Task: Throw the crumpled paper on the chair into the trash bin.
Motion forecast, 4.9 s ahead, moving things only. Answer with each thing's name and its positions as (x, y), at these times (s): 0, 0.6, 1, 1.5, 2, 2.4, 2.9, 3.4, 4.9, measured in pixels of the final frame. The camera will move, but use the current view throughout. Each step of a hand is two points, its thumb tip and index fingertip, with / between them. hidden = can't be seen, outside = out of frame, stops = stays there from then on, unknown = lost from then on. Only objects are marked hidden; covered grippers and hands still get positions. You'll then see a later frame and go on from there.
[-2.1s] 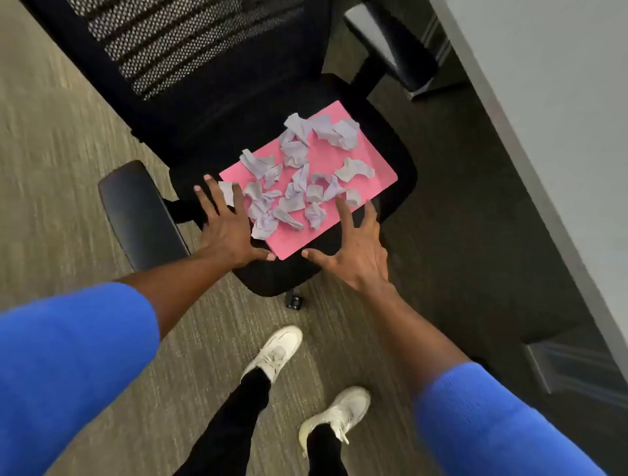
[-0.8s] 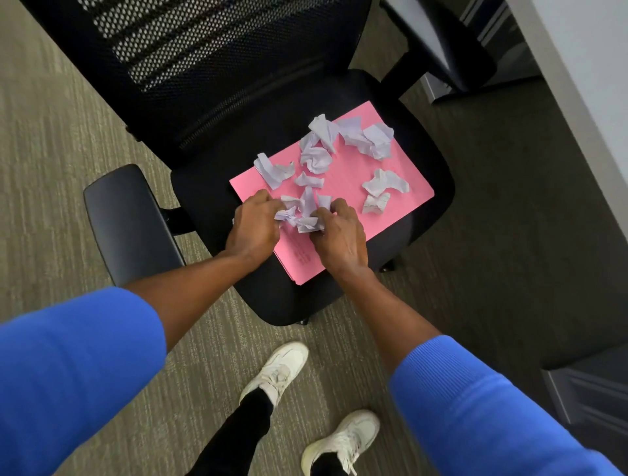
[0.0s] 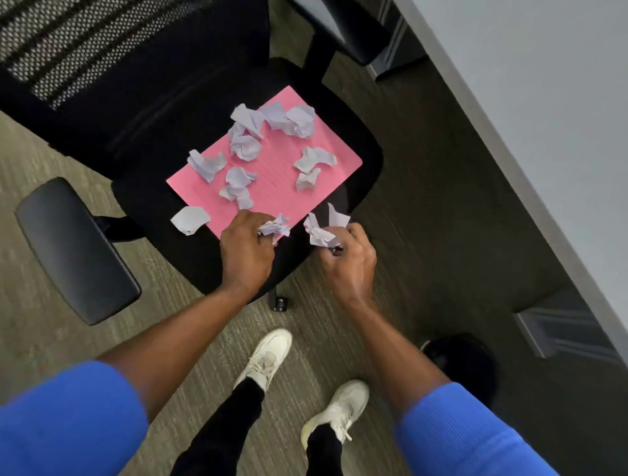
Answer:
bunch of crumpled white paper: (274, 228) (409, 327) (466, 381) (485, 383) hidden hidden hidden hidden hidden
bunch of crumpled white paper: (325, 229) (453, 348) (506, 413) (501, 398) hidden hidden hidden hidden hidden
bunch of crumpled white paper: (312, 165) (312, 165) (312, 165) (312, 165) (312, 165) (312, 165) (312, 165) (312, 165) (265, 197)
left hand: (265, 235)/(272, 224) (404, 333)/(405, 326) (460, 380)/(460, 371) (484, 395)/(482, 371) (466, 388)/(456, 377) (411, 339)/(408, 335) (303, 219)/(290, 212) (261, 209)/(183, 170) (235, 193)/(237, 190)
right hand: (324, 247)/(325, 230) (437, 360)/(443, 351) (489, 414)/(496, 415) (485, 398)/(499, 390) (483, 381)/(491, 382) (426, 332)/(437, 317) (331, 223)/(356, 192) (294, 191)/(312, 135) (267, 182)/(266, 170)

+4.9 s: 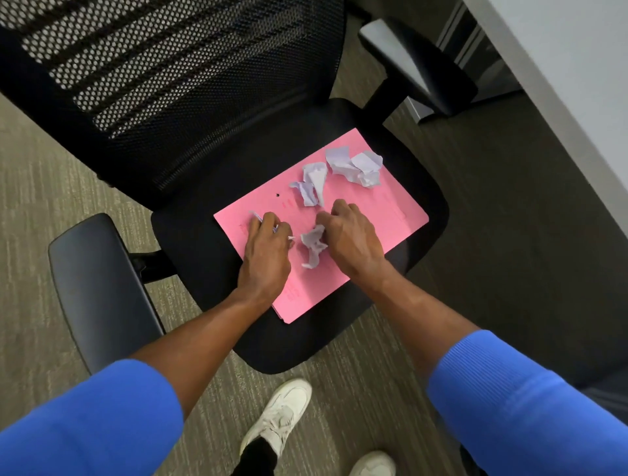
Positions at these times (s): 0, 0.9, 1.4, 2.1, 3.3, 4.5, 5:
bunch of crumpled white paper: (272, 229) (348, 269) (472, 384) outside hidden hidden hidden
bunch of crumpled white paper: (315, 244) (422, 292) (491, 413) outside hidden hidden hidden
bunch of crumpled white paper: (355, 166) (355, 166) (355, 166) (355, 166) (355, 166) (351, 164) (344, 172)
left hand: (285, 240)/(287, 237) (356, 267)/(356, 268) (478, 384)/(474, 387) outside (472, 375)/(467, 383) (339, 222)/(323, 161) (314, 213)/(325, 189)
right hand: (322, 231)/(321, 218) (426, 283)/(430, 283) (502, 410)/(501, 415) outside (496, 388)/(509, 369) (346, 199)/(356, 145) (338, 187)/(336, 169)

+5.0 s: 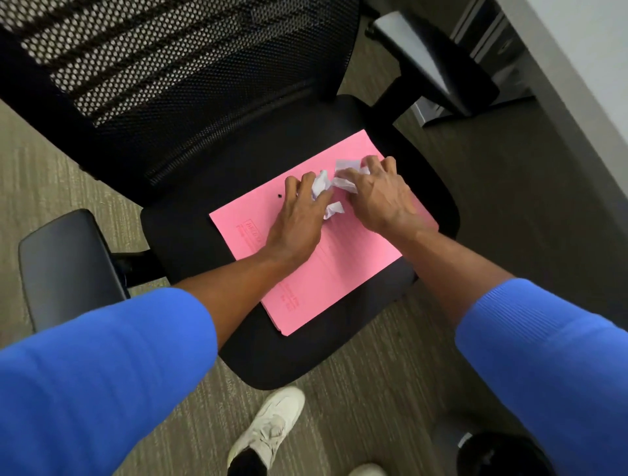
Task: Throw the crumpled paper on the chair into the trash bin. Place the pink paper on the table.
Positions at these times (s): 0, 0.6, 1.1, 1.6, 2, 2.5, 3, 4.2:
bunch of crumpled white paper: (324, 192) (346, 222) (436, 300) (536, 442) outside outside outside hidden
bunch of crumpled white paper: (350, 175) (392, 222) (481, 334) outside outside outside hidden hidden
left hand: (317, 218)/(330, 192) (336, 236)/(345, 222) (413, 312)/(430, 296) (499, 451)/(506, 442) outside outside outside (388, 287)/(388, 284)
right hand: (343, 190)/(343, 171) (390, 234)/(383, 215) (465, 327)/(466, 318) outside/(537, 470) outside outside outside (393, 347)/(408, 328)

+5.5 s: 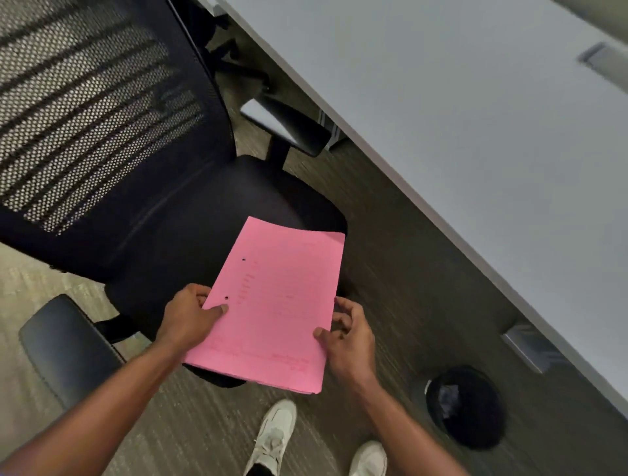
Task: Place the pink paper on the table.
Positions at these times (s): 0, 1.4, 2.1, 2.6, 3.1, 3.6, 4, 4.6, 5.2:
pink paper folder: (275, 302) (524, 268) (520, 131) (513, 95) (512, 63) (525, 43) (531, 37) (537, 24) (537, 24)
left hand: (225, 305)/(212, 296) (482, 289)/(474, 231) (459, 97)/(467, 62) (462, 66)/(470, 41) (470, 35)/(474, 24) (484, 18)/(481, 10) (488, 20)/(484, 13) (498, 11)/outside (462, 54)/(467, 55)
right hand: (318, 329)/(336, 301) outside outside (578, 124)/(613, 85) (551, 86)/(580, 60) (550, 64)/(577, 51) (550, 60)/(573, 51) (559, 60)/(572, 57) (544, 113)/(550, 100)

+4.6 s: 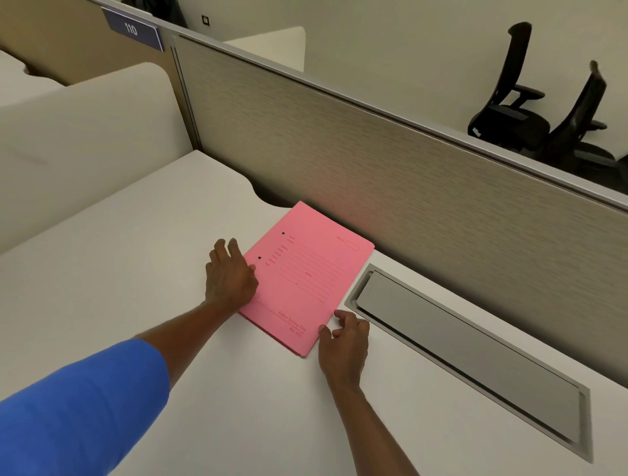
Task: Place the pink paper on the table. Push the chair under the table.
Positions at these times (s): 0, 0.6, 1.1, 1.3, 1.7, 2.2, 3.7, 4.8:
left hand: (252, 270)/(230, 244) (151, 450)/(145, 470) outside outside outside unknown
right hand: (322, 324)/(336, 313) outside outside outside outside unknown

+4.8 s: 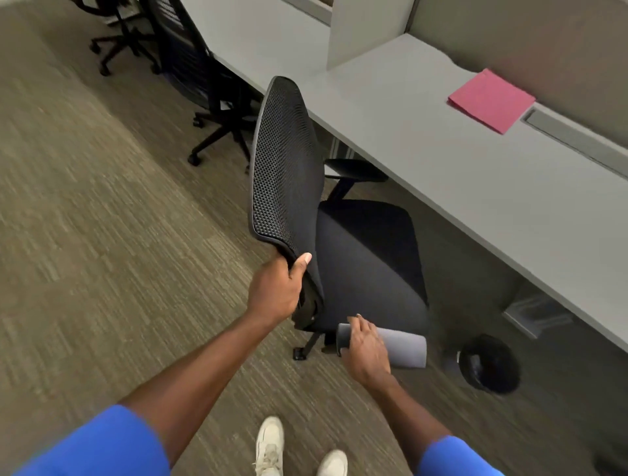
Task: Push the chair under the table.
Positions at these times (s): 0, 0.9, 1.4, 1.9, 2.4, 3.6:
black mesh-back office chair: (329, 250) (351, 264) (363, 271) (371, 266) (389, 259) (418, 240)
left hand: (306, 253)/(291, 268) (304, 256)/(283, 247) (327, 236)/(310, 194) (352, 223)/(334, 190) (389, 207)/(366, 180) (447, 158)/(421, 144)
right hand: (348, 346)/(351, 318) (380, 326)/(409, 307) (405, 308)/(446, 308) (427, 291)/(467, 293) (469, 267)/(500, 270) (511, 217)/(539, 220)

